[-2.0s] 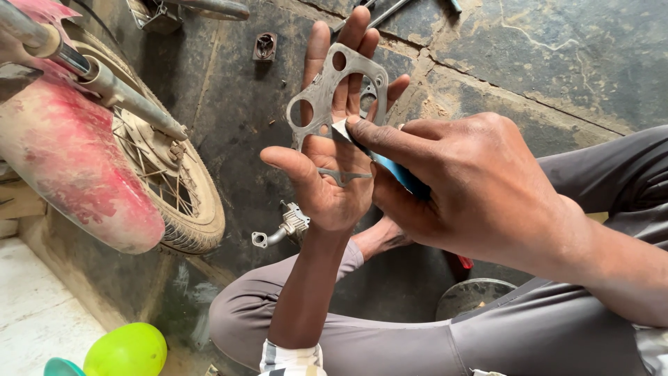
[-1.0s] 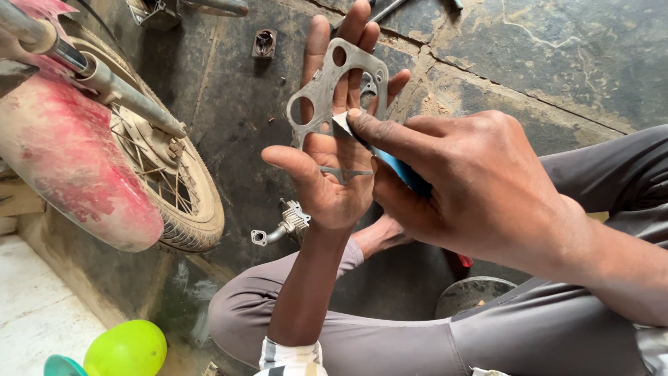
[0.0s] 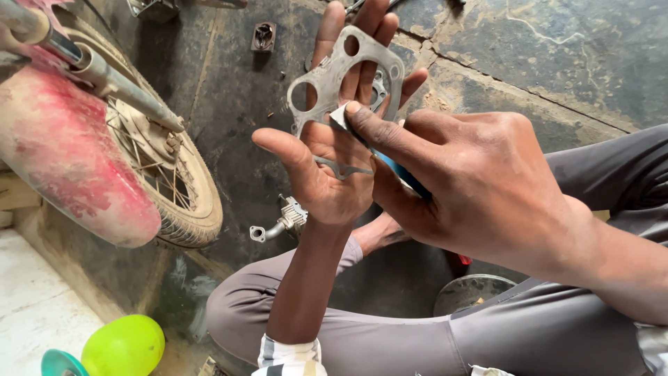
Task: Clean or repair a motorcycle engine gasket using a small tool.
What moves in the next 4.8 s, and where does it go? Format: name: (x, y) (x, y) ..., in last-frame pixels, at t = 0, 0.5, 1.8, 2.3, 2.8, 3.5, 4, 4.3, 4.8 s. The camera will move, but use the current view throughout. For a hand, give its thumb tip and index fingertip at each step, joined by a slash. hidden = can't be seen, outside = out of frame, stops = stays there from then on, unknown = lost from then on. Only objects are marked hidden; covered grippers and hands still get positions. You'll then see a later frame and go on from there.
grey metal engine gasket: (344, 97) (340, 94) (339, 96) (335, 98) (343, 106) (330, 101) stops
blue-handled scraper blade: (381, 156) (378, 156) (383, 154) (382, 151) (392, 146) (384, 162) (387, 163) (380, 161) (383, 158)
left hand: (252, 145)/(333, 12) (265, 158)/(322, 22) (281, 168)/(319, 37) (306, 179)/(304, 31) (362, 202)/(311, 60) (284, 193)/(295, 50) (284, 185)/(297, 51) (295, 192)/(298, 51) (301, 199)/(287, 49)
right hand: (381, 175)/(357, 112) (378, 181)/(351, 115) (383, 176)/(354, 112) (395, 171)/(355, 116) (393, 164)/(363, 111) (391, 187)/(352, 116) (394, 189)/(354, 121) (393, 185)/(351, 123) (395, 181)/(351, 120)

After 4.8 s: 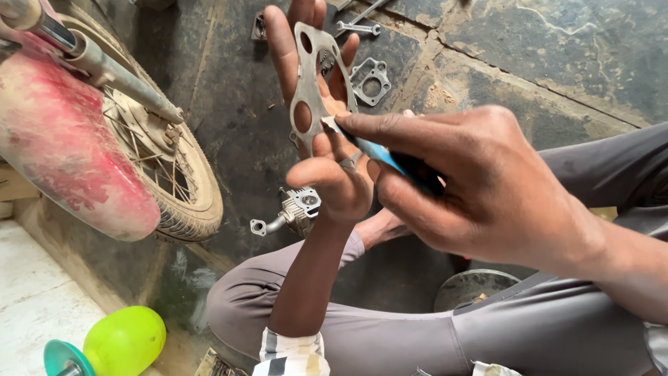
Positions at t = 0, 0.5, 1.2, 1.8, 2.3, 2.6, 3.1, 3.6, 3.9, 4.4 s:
grey metal engine gasket: (324, 96) (321, 99) (328, 97) (323, 106) (312, 118) (318, 112) (325, 112) (317, 118) (315, 111) (316, 110)
blue-handled scraper blade: (378, 154) (374, 151) (383, 157) (377, 162) (373, 180) (375, 179) (375, 179) (369, 184) (371, 180) (370, 172)
left hand: (295, 197)/(279, 41) (283, 201)/(282, 46) (294, 204)/(288, 45) (294, 206)/(279, 49) (332, 211)/(244, 62) (337, 208)/(258, 60) (337, 196)/(263, 45) (329, 197)/(263, 37) (277, 187)/(272, 28) (259, 178)/(281, 31)
right hand: (391, 177)/(345, 114) (397, 168)/(351, 121) (400, 178)/(353, 128) (395, 185)/(347, 135) (383, 200)/(336, 146) (389, 198)/(340, 141) (388, 199)/(339, 143) (382, 206)/(334, 152) (373, 203)/(338, 141) (361, 201)/(339, 132)

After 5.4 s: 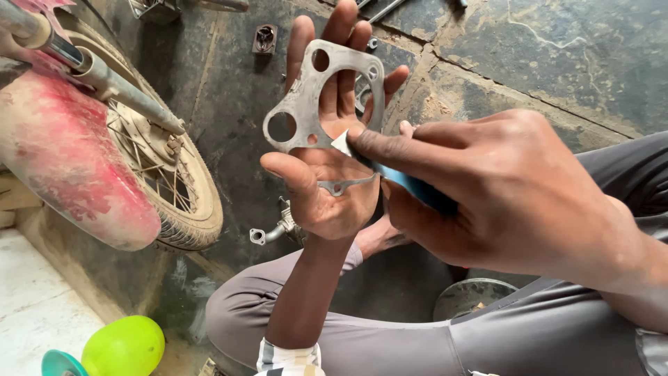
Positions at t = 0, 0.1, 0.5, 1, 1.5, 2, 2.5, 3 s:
grey metal engine gasket: (328, 115) (334, 112) (343, 114) (342, 119) (350, 115) (355, 110) (351, 109) (330, 106)
blue-handled scraper blade: (392, 174) (392, 174) (393, 176) (389, 173) (391, 167) (423, 178) (417, 179) (416, 176)
left hand: (267, 176)/(305, 33) (270, 170)/(311, 32) (282, 167)/(325, 32) (285, 172)/(321, 37) (291, 163)/(324, 27) (291, 155)/(332, 28) (284, 158)/(330, 29) (261, 151)/(304, 28)
right hand: (395, 191)/(362, 134) (396, 193)/(361, 139) (390, 194)/(358, 143) (391, 194)/(357, 142) (395, 189)/(364, 135) (425, 196)/(385, 145) (419, 197)/(379, 146) (420, 197)/(382, 143)

